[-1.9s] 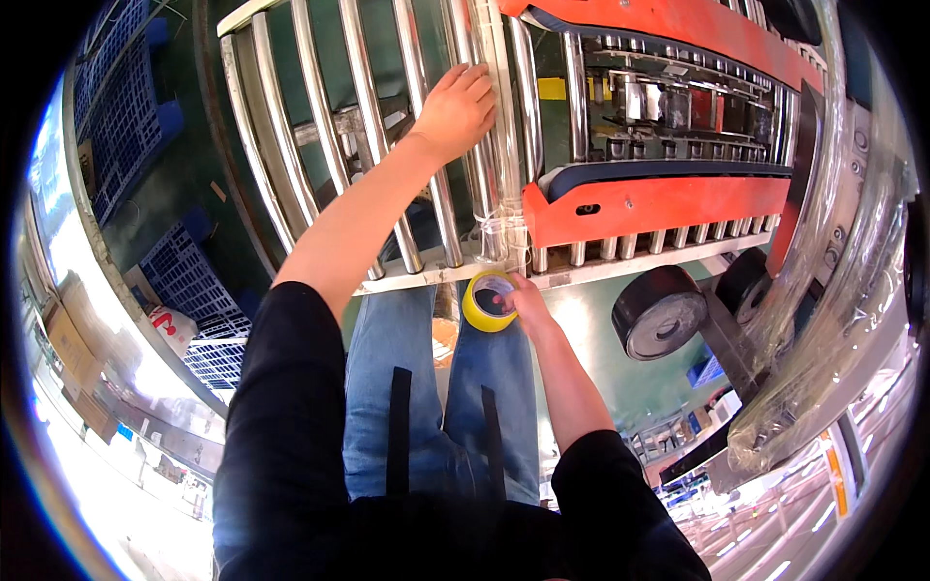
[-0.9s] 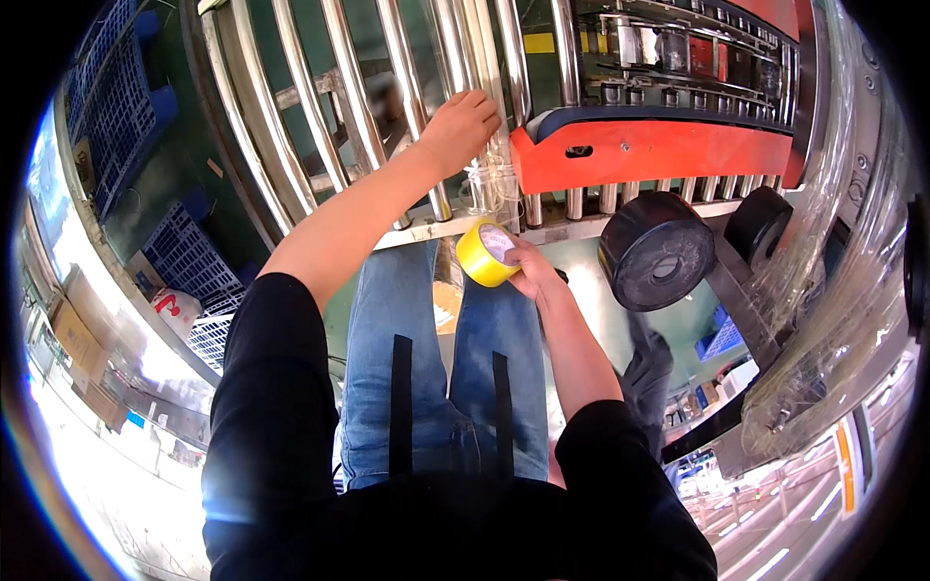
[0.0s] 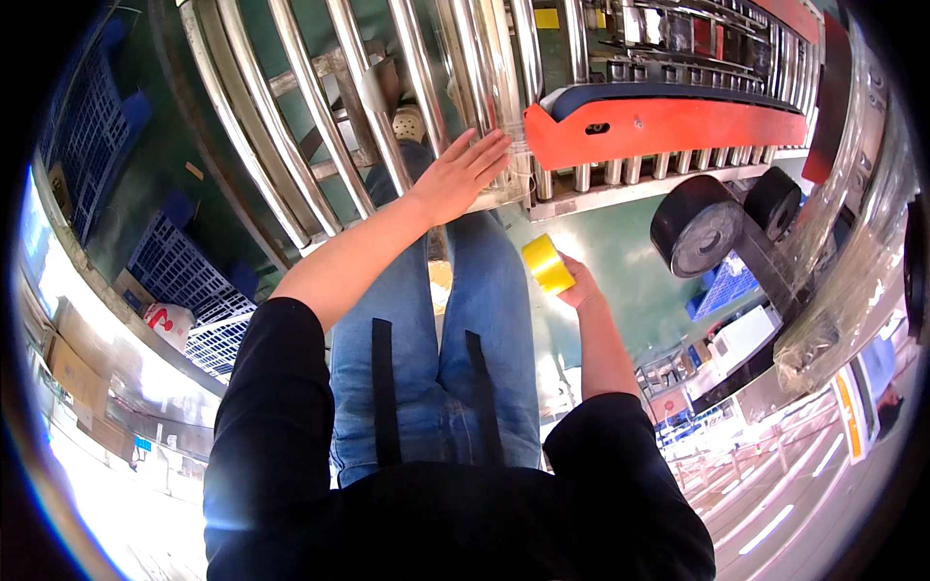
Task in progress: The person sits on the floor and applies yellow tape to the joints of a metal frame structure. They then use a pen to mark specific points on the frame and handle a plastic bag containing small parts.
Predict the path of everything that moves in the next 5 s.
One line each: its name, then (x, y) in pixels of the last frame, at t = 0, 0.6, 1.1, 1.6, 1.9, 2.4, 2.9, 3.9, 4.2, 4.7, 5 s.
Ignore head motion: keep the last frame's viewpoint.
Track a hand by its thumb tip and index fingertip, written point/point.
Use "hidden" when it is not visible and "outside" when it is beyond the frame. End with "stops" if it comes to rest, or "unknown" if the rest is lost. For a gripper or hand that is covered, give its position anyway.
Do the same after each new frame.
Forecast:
yellow tape roll: (548, 264) (553, 262) (536, 191) (517, 164) (538, 111) (486, 44) outside outside outside outside hidden
left hand: (475, 182)/(509, 155) (474, 183)/(510, 153) (481, 202)/(513, 150) (489, 151)/(546, 132) (509, 79)/(570, 81) (491, 11)/(537, 16) outside outside/(515, 27) outside/(516, 23) outside unknown
right hand: (552, 269)/(539, 246) (567, 264)/(547, 241) (558, 197)/(538, 191) (545, 184)/(526, 159) (500, 180)/(522, 156) (470, 162)/(511, 155) (481, 129)/(519, 139) (485, 112)/(522, 120) (476, 53)/(515, 66) (473, 62)/(515, 73) (473, 42)/(517, 57)

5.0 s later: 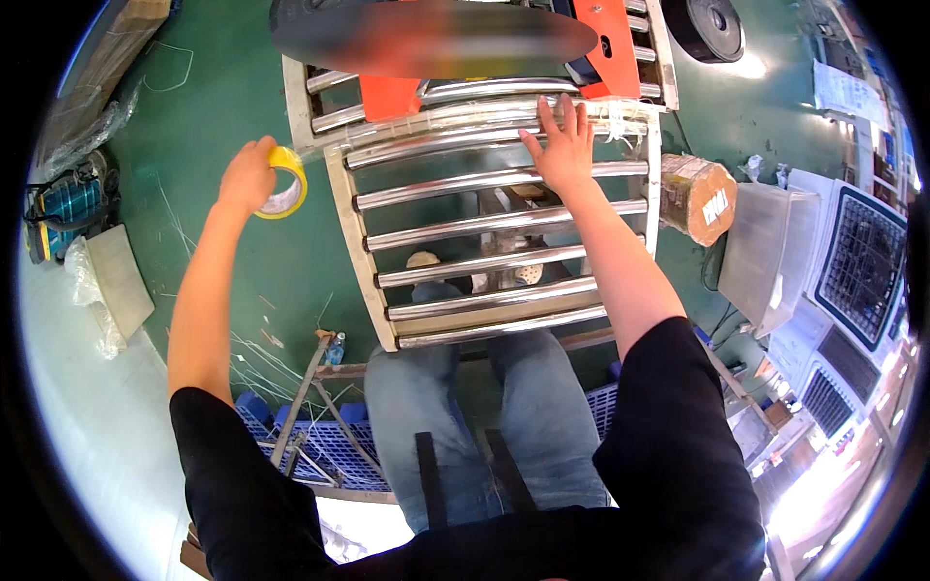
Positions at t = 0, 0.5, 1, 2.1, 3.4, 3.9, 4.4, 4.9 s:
yellow tape roll: (278, 183) (298, 174) (292, 206) (285, 182) (243, 206) (250, 216) (303, 206) (379, 177)
left hand: (261, 167)/(270, 149) (287, 152)/(292, 146) (285, 188)/(287, 177) (278, 181)/(279, 163) (235, 204)/(236, 187) (244, 213)/(245, 195) (301, 201)/(301, 184) (381, 186)/(389, 171)
right hand: (520, 133)/(536, 100) (432, 147)/(449, 112) (407, 158)/(424, 125) (409, 160)/(431, 125) (294, 225)/(304, 218) (325, 159)/(359, 142) (351, 166)/(368, 146) (330, 247)/(336, 235)

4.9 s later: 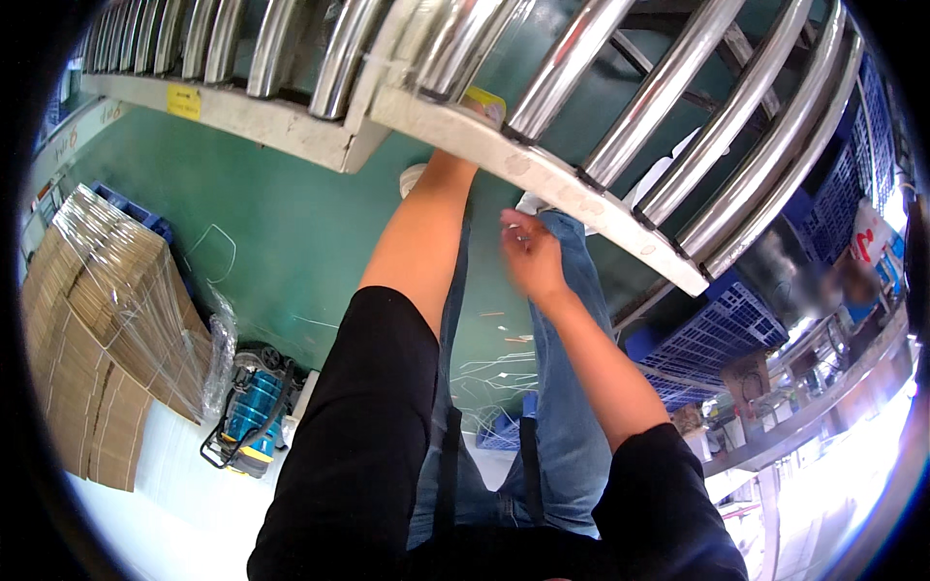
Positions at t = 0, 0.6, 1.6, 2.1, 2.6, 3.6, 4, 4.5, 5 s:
yellow tape roll: (482, 106) (494, 62) (495, 101) (537, 130) hidden hidden (814, 120) (820, 76) (780, 39)
left hand: (496, 113)/(485, 90) (477, 114)/(466, 100) (511, 117)/(509, 111) (552, 142)/(540, 132) (615, 172)/(606, 140) (489, 270)/(490, 253) (492, 306)/(493, 289) (612, 344)/(608, 320) (663, 338)/(650, 320)
right hand: (512, 231)/(506, 211) (549, 242)/(539, 235) (737, 90)/(707, 77) (837, 146)/(828, 138) (702, 166)/(681, 158) (785, 154)/(767, 135) (833, 148)/(823, 116) (827, 73)/(823, 76) (788, 39)/(782, 38)

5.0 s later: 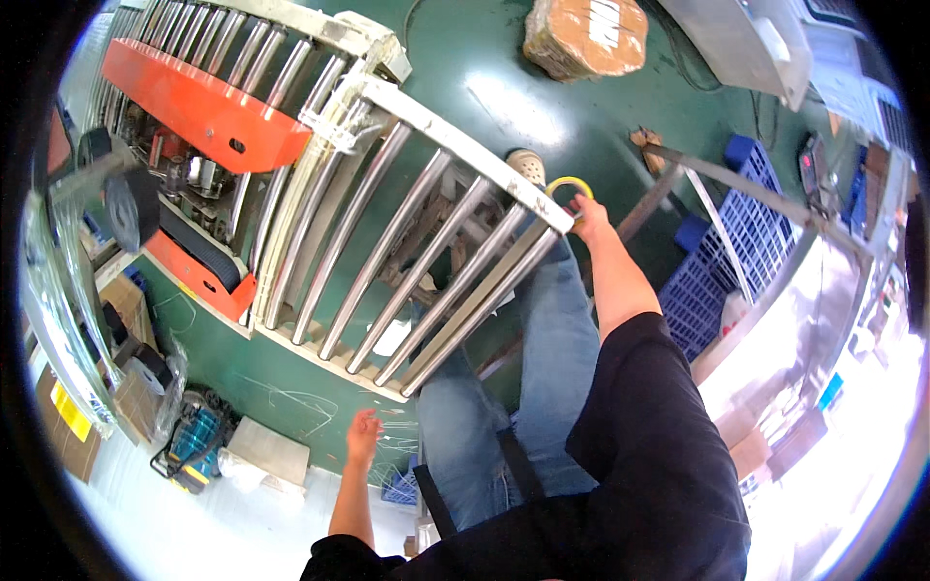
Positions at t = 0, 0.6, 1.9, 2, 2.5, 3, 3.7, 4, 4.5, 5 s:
yellow tape roll: (568, 198) (525, 182) (471, 45) (475, 44) (427, 58) stops
left hand: (379, 417)/(378, 408) (536, 349)/(529, 333) (550, 195)/(518, 210) (551, 193)/(519, 209) (379, 156)/(339, 167) (322, 191)/(300, 218) (314, 219)/(298, 233) (328, 186)/(343, 182) (321, 191)/(332, 187) (318, 196)/(335, 198)
right hand: (576, 196)/(574, 193) (528, 189)/(531, 175) (470, 34)/(472, 29) (473, 32)/(474, 26) (431, 47)/(402, 48) (421, 48)/(401, 51) stops

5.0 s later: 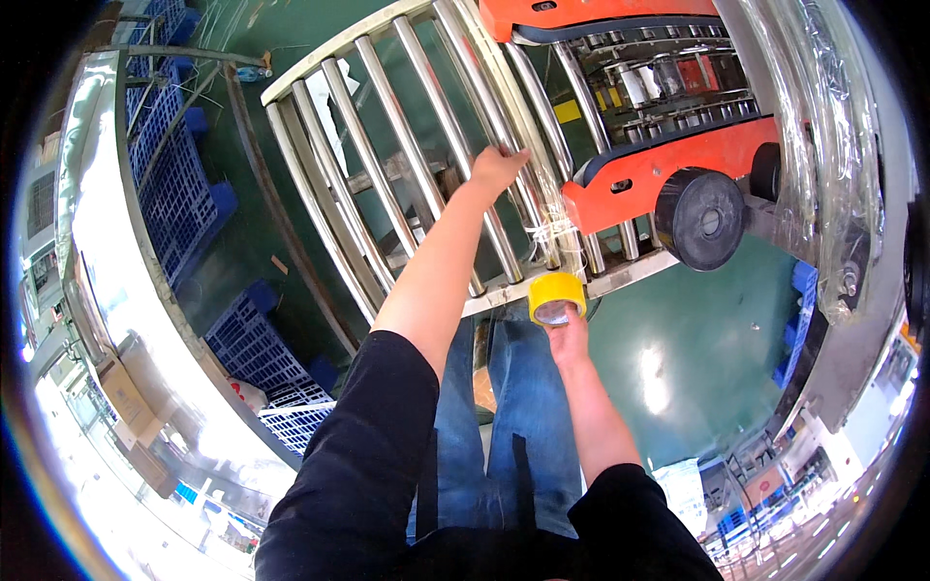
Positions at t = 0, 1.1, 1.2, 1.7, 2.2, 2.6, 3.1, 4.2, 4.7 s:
yellow tape roll: (557, 298) (556, 307) (553, 305) (553, 307) (580, 291) (581, 285) (597, 321) (598, 305) (585, 290)
left hand: (525, 154)/(511, 163) (520, 131)/(496, 148) (523, 133)/(509, 150) (537, 183)/(513, 171) (497, 317)/(497, 314) (510, 302)/(518, 305) (522, 312)/(532, 307) (508, 322)/(514, 319) (506, 309)/(513, 325)
right hand: (565, 303)/(566, 292) (565, 311)/(566, 302) (562, 311)/(563, 301) (563, 313)/(565, 304) (588, 295)/(584, 285) (588, 290)/(585, 279) (601, 317)/(590, 303) (611, 306)/(587, 299) (599, 290)/(578, 282)

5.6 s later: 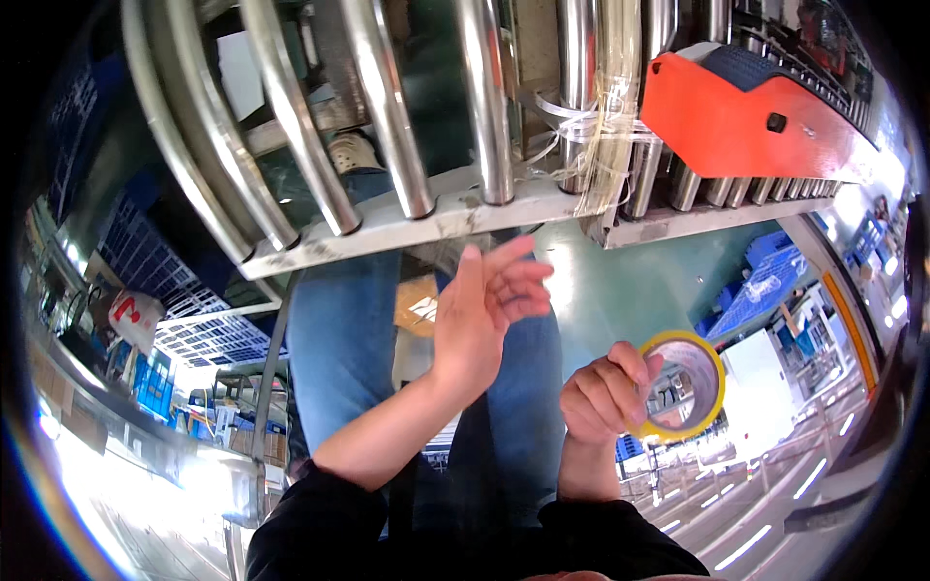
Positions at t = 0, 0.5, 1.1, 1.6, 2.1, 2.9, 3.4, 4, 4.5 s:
yellow tape roll: (674, 385) (643, 398) (645, 391) (631, 392) (637, 419) (357, 458) (158, 358) hidden hidden
left hand: (470, 249)/(527, 244) (472, 243)/(469, 226) (449, 196)/(456, 178) (486, 233)/(469, 180) (457, 191)/(450, 180) (306, 191)/(289, 178) (177, 333)/(177, 300) unknown
right hand: (662, 351)/(646, 377) (619, 367)/(609, 393) (623, 363)/(617, 387) (618, 376)/(598, 390) (628, 406)/(606, 419) (358, 448)/(336, 452) (174, 371)/(155, 360) unknown

